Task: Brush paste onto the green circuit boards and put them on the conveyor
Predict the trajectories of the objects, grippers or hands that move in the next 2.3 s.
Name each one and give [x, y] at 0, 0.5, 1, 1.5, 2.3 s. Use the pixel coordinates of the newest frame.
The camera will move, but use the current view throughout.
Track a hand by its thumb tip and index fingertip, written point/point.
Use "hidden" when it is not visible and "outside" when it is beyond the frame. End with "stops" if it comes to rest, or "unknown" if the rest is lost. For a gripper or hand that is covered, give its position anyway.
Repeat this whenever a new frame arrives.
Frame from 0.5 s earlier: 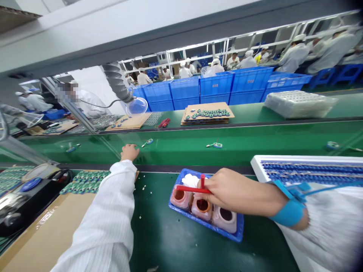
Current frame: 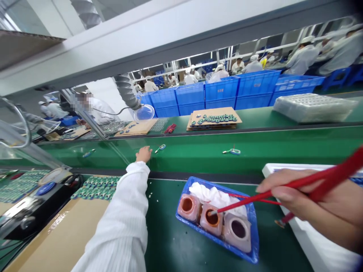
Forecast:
pair of red paintbrushes: [301, 187] [239, 194] [206, 198] [274, 204] outside
green circuit board with wires: [162, 147] [175, 144] hidden outside hidden
left hand: [154, 151]/[151, 148] [173, 148]/[170, 145] [165, 155]/[163, 143] outside/[109, 245] outside/[97, 267]

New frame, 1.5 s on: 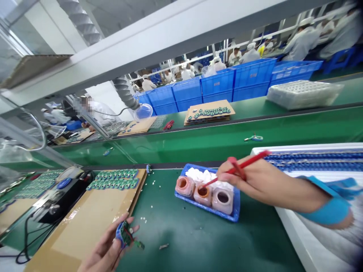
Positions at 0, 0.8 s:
pair of red paintbrushes: [236, 168] [263, 210]
green circuit board with wires: [125, 233] outside
left hand: [118, 233]/[122, 215] [112, 257]/[115, 230]
right hand: [216, 174]/[223, 185] [247, 210]/[234, 206]

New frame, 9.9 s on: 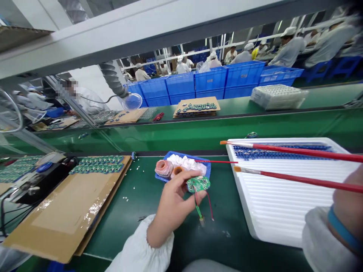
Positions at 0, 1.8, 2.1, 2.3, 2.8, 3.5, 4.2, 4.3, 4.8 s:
pair of red paintbrushes: hidden hidden hidden hidden hidden [351, 187] [248, 142] [247, 145] [254, 149]
green circuit board with wires: [198, 184] [202, 135] stops
green circuit board with blue rim: [134, 156] [134, 154] [91, 173] hidden hidden hidden hidden hidden hidden
small metal springs: hidden hidden hidden hidden hidden hidden hidden [358, 191] outside
left hand: [203, 192]/[199, 174] [136, 154]/[131, 150] [99, 170]/[91, 171] unknown

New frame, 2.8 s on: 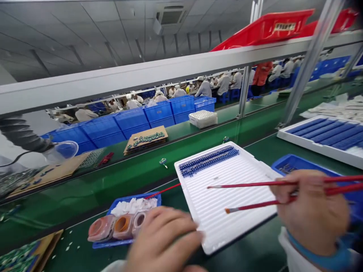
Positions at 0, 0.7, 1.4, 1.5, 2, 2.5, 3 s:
pair of red paintbrushes: [289, 190] [222, 185] [153, 180] [154, 183] [174, 177] [176, 176] [181, 181]
small metal springs: hidden hidden hidden [243, 180] [228, 174] [198, 179] [210, 190]
left hand: [203, 271]/[192, 239] [216, 185]/[221, 173] [163, 173]/[170, 163] [162, 175]/[168, 162] [193, 182]/[205, 184] [192, 182]/[203, 185] [188, 181]/[198, 184]
right hand: [302, 177]/[283, 187] [232, 191]/[236, 193] [240, 178]/[236, 177] [239, 177]/[238, 177] [217, 179]/[213, 175] [205, 180]/[196, 184] [206, 184]/[193, 185]

